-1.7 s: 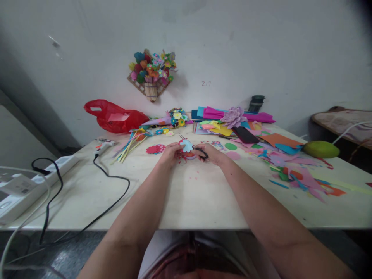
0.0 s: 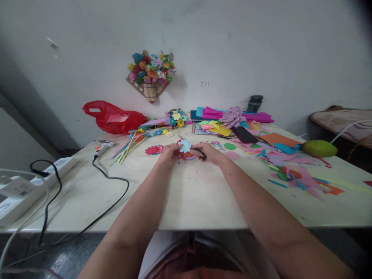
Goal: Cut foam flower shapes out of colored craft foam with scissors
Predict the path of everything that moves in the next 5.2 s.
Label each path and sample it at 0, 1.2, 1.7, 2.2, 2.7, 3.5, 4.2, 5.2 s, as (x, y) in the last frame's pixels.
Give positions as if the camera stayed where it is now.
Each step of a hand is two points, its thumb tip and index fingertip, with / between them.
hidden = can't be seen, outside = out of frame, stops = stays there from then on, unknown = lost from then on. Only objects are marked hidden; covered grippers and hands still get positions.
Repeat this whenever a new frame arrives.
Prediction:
black-handled scissors: (195, 149) (196, 149) (198, 147) (198, 147) (199, 153) (200, 157) stops
left hand: (182, 145)/(179, 147) (183, 146)/(177, 149) (184, 146)/(179, 148) (186, 147)/(180, 149) (186, 147)/(180, 150) (189, 149)/(184, 151) stops
right hand: (189, 154)/(194, 155) (189, 154)/(193, 155) (191, 152)/(194, 148) (200, 152)/(201, 148) (200, 149)/(200, 150) (189, 148)/(195, 151) (189, 149)/(195, 151) (195, 139)/(193, 148)

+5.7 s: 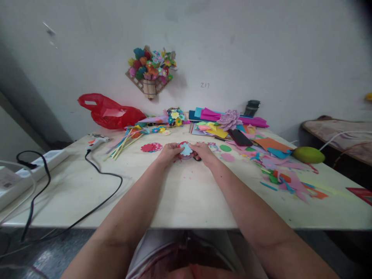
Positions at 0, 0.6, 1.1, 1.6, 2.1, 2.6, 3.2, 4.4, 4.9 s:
left hand: (187, 148)/(182, 150) (187, 149)/(183, 150) (188, 149)/(182, 150) (182, 140)/(184, 148) (187, 148)/(184, 151) (188, 145)/(185, 150) stops

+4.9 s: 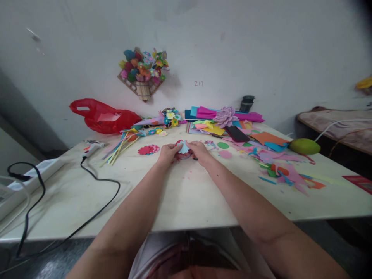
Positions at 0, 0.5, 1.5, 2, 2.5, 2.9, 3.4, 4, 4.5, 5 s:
left hand: (185, 144)/(182, 150) (185, 144)/(181, 150) (185, 144)/(181, 150) (185, 144)/(181, 150) (185, 143)/(181, 150) (186, 144)/(183, 150) (185, 147)/(183, 146) (185, 147)/(183, 145) (185, 148)/(183, 147) (188, 154)/(187, 153)

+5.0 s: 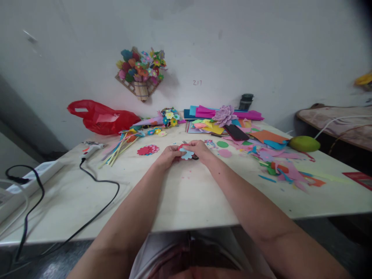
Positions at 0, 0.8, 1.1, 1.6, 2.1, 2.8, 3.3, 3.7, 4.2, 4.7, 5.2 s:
left hand: (187, 154)/(186, 153) (186, 149)/(183, 151) (187, 152)/(184, 153) (186, 149)/(183, 150) (187, 149)/(183, 151) (186, 148)/(182, 151) (186, 148)/(181, 151) (185, 147)/(181, 150) (185, 147)/(181, 149) (186, 146)/(183, 150) (188, 146)/(185, 148)

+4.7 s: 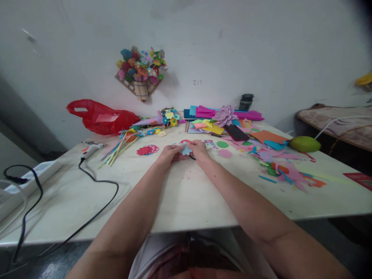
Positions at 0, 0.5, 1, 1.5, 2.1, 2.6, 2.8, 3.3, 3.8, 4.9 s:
black-handled scissors: (192, 156) (192, 156) (192, 156) (192, 156) (192, 156) (192, 156) (192, 156) (192, 147) (185, 145) (178, 148)
light blue flower template on red foam piece: (186, 148) (184, 148) (183, 148) (182, 148) (182, 148) (179, 145) (177, 144) (175, 143) (173, 140) (170, 141)
left hand: (185, 146)/(183, 150) (188, 147)/(185, 148) (186, 145)/(183, 147) (185, 147)/(183, 149) (186, 147)/(184, 148) (182, 146)/(180, 145) (181, 145)/(179, 144) (177, 143)/(175, 142) (174, 140)/(173, 139) (172, 140)/(171, 139)
right hand: (186, 142)/(188, 145) (184, 142)/(188, 145) (183, 142)/(187, 145) (183, 141)/(186, 147) (184, 143)/(188, 147) (191, 146)/(193, 147) (196, 153)/(198, 150) (199, 151)/(196, 148) (184, 146)/(183, 145) (177, 147)/(179, 153)

